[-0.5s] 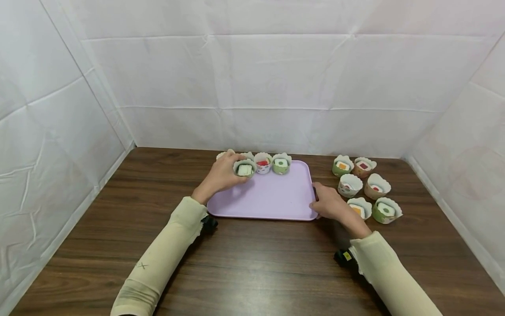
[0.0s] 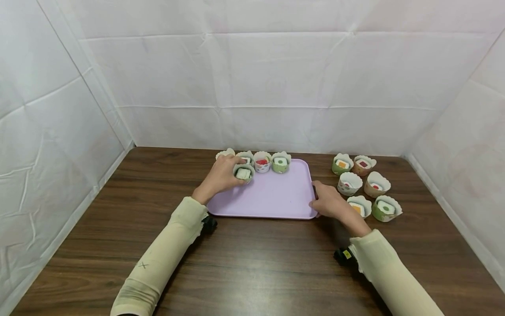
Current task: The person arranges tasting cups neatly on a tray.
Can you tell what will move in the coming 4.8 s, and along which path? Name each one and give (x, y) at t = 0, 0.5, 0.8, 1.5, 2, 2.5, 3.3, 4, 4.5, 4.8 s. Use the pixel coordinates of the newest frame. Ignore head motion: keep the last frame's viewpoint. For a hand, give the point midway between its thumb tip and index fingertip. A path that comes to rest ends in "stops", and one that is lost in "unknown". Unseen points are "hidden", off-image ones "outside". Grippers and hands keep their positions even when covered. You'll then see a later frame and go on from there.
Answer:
left hand: (249, 172) (249, 172) (249, 172) (248, 172) (238, 169) (216, 180) (217, 191) stops
right hand: (311, 191) (312, 191) (312, 191) (311, 191) (311, 191) (311, 191) (311, 192) (312, 192) (332, 177) (355, 177)

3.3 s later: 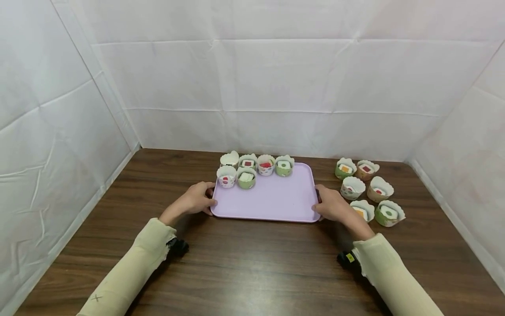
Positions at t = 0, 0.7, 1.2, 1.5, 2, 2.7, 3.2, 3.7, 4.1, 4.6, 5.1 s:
green paper cup with green-dotted treat: (390, 213) (390, 213) (390, 213) (390, 213) (390, 213) (390, 213) (390, 214) (394, 214) (395, 207) (386, 195) (365, 187)
right hand: (314, 195) (315, 195) (335, 181) (358, 181) (386, 196) (385, 208) (385, 210) (388, 210) (389, 204) (380, 194) (361, 184)

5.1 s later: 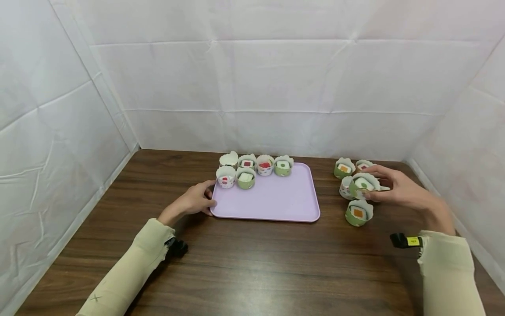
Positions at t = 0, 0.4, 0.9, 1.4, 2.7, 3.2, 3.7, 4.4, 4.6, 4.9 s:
green paper cup with green-dotted treat: (364, 186) (347, 183) (328, 185) (313, 186) (273, 176) (269, 178) stops
right hand: (360, 184) (344, 181) (325, 183) (310, 186) (273, 175) stops

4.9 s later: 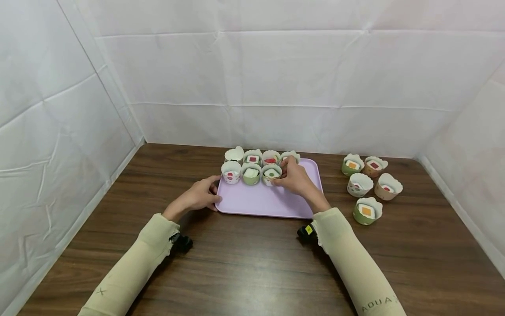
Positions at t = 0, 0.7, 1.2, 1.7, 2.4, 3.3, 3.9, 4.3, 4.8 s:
right hand: (278, 174) (282, 172) (287, 170) (297, 174) (330, 185) (357, 195) (358, 207) (360, 210) (361, 210)

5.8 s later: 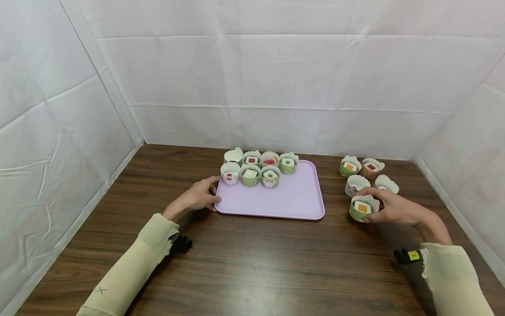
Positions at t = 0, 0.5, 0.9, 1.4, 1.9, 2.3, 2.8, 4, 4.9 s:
green paper cup with orange-topped treat: (364, 207) (364, 201) (360, 199) (343, 187) (319, 177) (307, 170) (295, 168) (291, 175) (291, 177)
right hand: (357, 207) (356, 200) (352, 197) (335, 186) (314, 177) (303, 168) (295, 167) (293, 172) (293, 172)

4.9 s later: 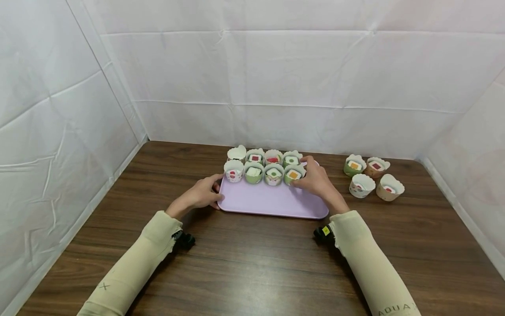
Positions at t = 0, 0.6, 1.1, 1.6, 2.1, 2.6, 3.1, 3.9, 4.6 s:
right hand: (297, 171) (301, 171) (311, 170) (328, 174) (359, 170) (383, 169) (381, 178) (382, 184) (388, 182)

